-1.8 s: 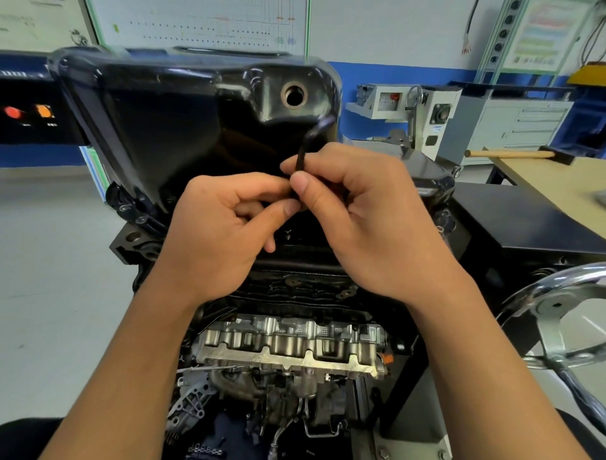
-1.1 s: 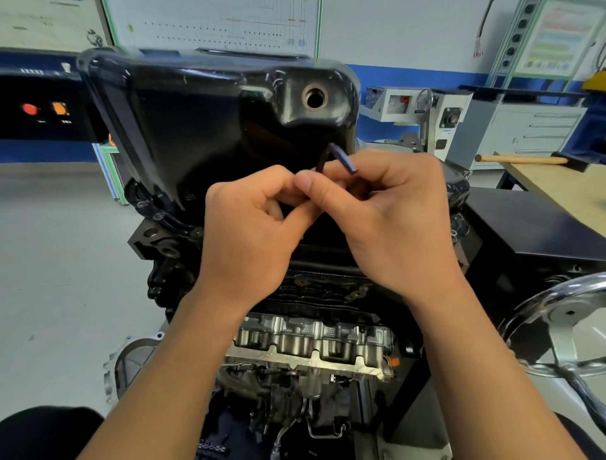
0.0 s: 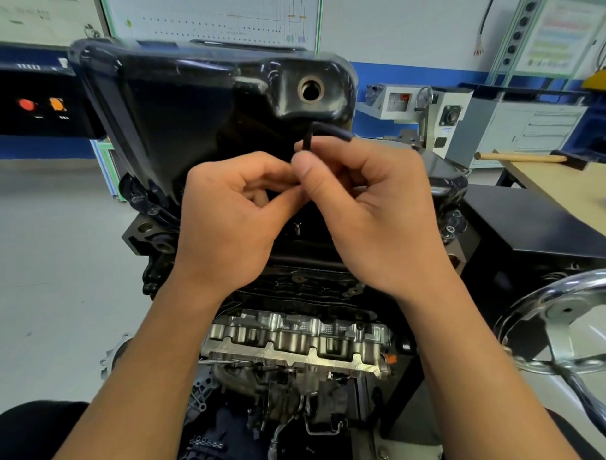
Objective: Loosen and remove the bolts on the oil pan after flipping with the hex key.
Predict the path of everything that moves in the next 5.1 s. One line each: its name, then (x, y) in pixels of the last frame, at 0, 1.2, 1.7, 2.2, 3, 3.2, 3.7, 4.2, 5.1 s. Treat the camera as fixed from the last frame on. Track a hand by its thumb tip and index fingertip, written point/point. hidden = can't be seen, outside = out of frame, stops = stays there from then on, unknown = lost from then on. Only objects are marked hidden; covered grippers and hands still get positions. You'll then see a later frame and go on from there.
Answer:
black L-shaped hex key: (305, 161) (300, 157) (309, 150) (313, 152) (312, 155) (318, 150) (313, 152) (332, 159) (338, 160)
left hand: (314, 179)/(313, 173) (304, 183)/(313, 181) (298, 177)/(310, 163) (308, 185)/(325, 190) (319, 171)/(317, 169) (308, 204)/(312, 195) (305, 187)/(314, 172) (315, 217)/(305, 210) (315, 219)/(302, 199)
right hand: (303, 161)/(298, 170) (294, 165)/(289, 173) (313, 155)/(304, 173) (306, 158)/(297, 172) (297, 156)/(304, 166) (312, 151)/(307, 172) (311, 156)/(296, 165) (324, 147)/(319, 176) (346, 139)/(334, 166)

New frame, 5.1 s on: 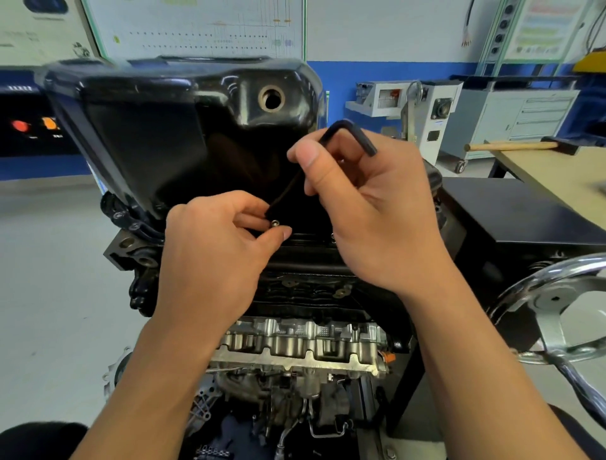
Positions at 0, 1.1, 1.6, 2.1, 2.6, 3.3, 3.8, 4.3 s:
black L-shaped hex key: (305, 166) (287, 165) (286, 163) (424, 124) hidden outside outside (335, 167)
silver socket-head bolt: (275, 225) hidden (293, 235) (348, 221) outside outside hidden hidden
left hand: (292, 225)/(278, 206) (294, 196)/(284, 188) (299, 239)/(302, 221) (339, 213)/(349, 193) outside outside outside (328, 199)/(345, 192)
right hand: (310, 145)/(302, 172) (279, 164)/(282, 166) (280, 162)/(277, 170) (456, 83)/(438, 107) unknown

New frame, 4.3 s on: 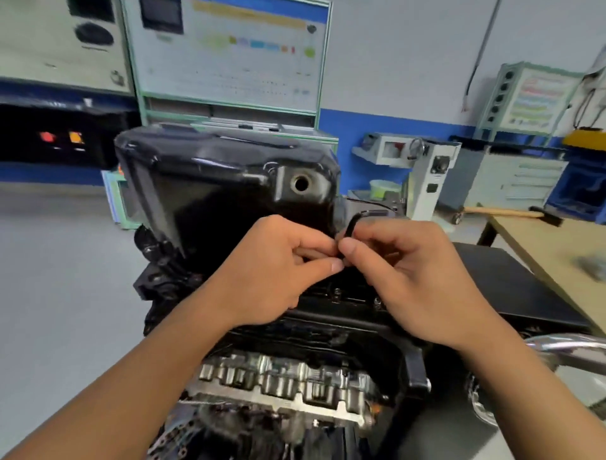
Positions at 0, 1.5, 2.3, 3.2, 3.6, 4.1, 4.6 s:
silver socket-head bolt: (336, 293) hidden hidden hidden hidden hidden (346, 301)
left hand: (337, 263)/(353, 259) (354, 262)/(349, 251) (356, 260)/(352, 271) (354, 261)/(349, 273) (353, 262)/(359, 285) (353, 261)/(364, 267) (357, 260)/(361, 259)
right hand: (341, 241)/(362, 274) (346, 223)/(358, 215) (346, 249)/(335, 241) (343, 247)/(337, 242) (350, 244)/(342, 244) (349, 244)/(344, 247) (349, 245)/(352, 246)

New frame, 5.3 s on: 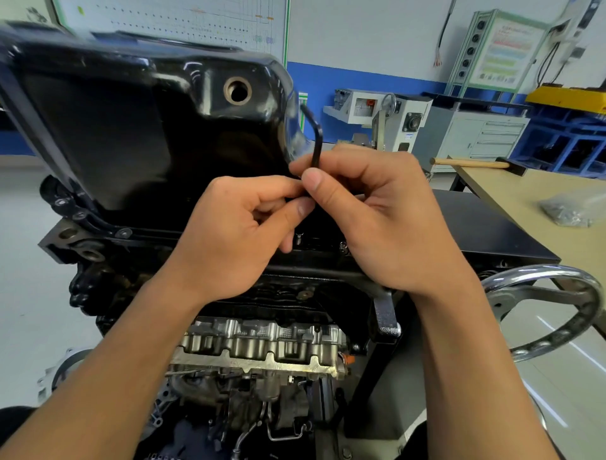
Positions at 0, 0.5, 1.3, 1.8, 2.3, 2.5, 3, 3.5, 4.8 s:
black L-shaped hex key: (314, 166) (308, 168) (308, 173) (317, 172) (314, 172) (320, 167) (308, 167) (309, 175) (327, 162)
left hand: (312, 198)/(322, 212) (310, 195)/(313, 222) (325, 196)/(305, 210) (321, 194)/(319, 200) (318, 191)/(321, 202) (324, 194)/(313, 205) (321, 190)/(296, 212) (326, 181)/(310, 197) (310, 203)/(330, 191)
right hand: (309, 174)/(294, 173) (305, 174)/(289, 177) (298, 174)/(305, 176) (302, 174)/(304, 171) (298, 175)/(297, 174) (301, 173)/(307, 177) (295, 173)/(300, 173) (288, 172)/(298, 177) (319, 160)/(305, 179)

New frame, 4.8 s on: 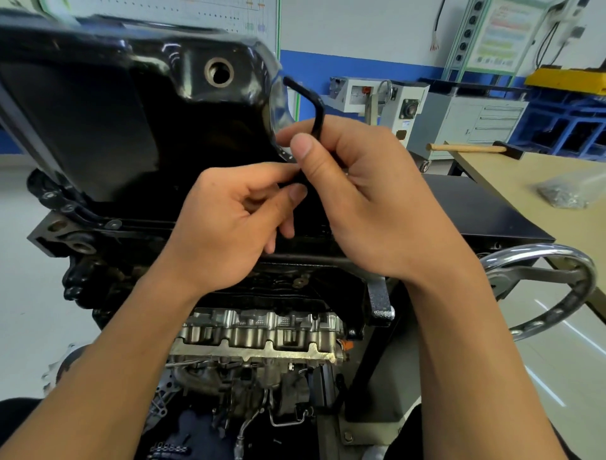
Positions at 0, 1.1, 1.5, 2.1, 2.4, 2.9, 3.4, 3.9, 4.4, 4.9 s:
black L-shaped hex key: (312, 142) (374, 129) outside outside outside outside (575, 122) (345, 165) (349, 174) (347, 181)
silver socket-head bolt: hidden (305, 196) (453, 223) outside outside outside outside hidden hidden hidden
left hand: (297, 185)/(316, 172) (318, 195)/(327, 187) (442, 229)/(456, 216) outside outside outside outside/(561, 151) (345, 193)/(363, 182) (346, 197)/(358, 188) (349, 196)/(356, 188)
right hand: (303, 139)/(291, 161) (394, 89)/(358, 106) outside outside outside outside (544, 111)/(547, 152) (336, 148)/(341, 162) (344, 150)/(343, 158) (345, 153)/(340, 159)

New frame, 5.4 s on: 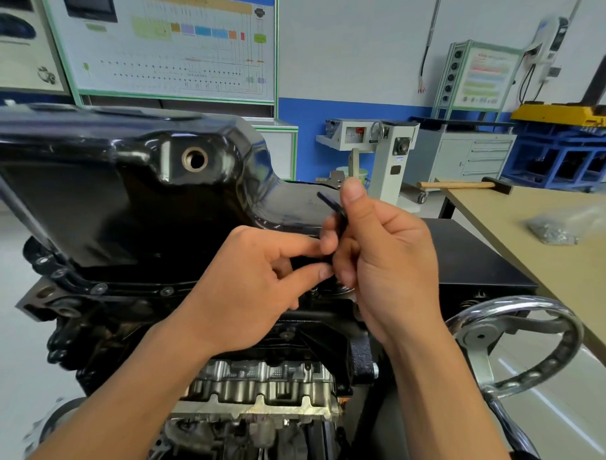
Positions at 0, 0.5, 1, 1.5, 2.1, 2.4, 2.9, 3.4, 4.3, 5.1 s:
black L-shaped hex key: (337, 232) (314, 241) (330, 237) (328, 224) (324, 231) (325, 221) (330, 223) (336, 224) (328, 219) (330, 218)
left hand: (332, 269)/(342, 265) (334, 257)/(317, 261) (337, 254)/(332, 286) (341, 254)/(338, 285) (338, 249)/(336, 273) (343, 253)/(312, 263) (349, 251)/(315, 263) (341, 252)/(332, 253) (334, 243)/(338, 260) (343, 248)/(333, 259)
right hand: (352, 183)/(327, 236) (322, 249)/(335, 232) (327, 237)/(310, 243) (326, 229)/(313, 230) (322, 227)/(306, 240) (315, 233)/(320, 231) (315, 227)/(320, 227) (322, 218)/(328, 238) (320, 219)/(305, 230) (319, 216)/(313, 222)

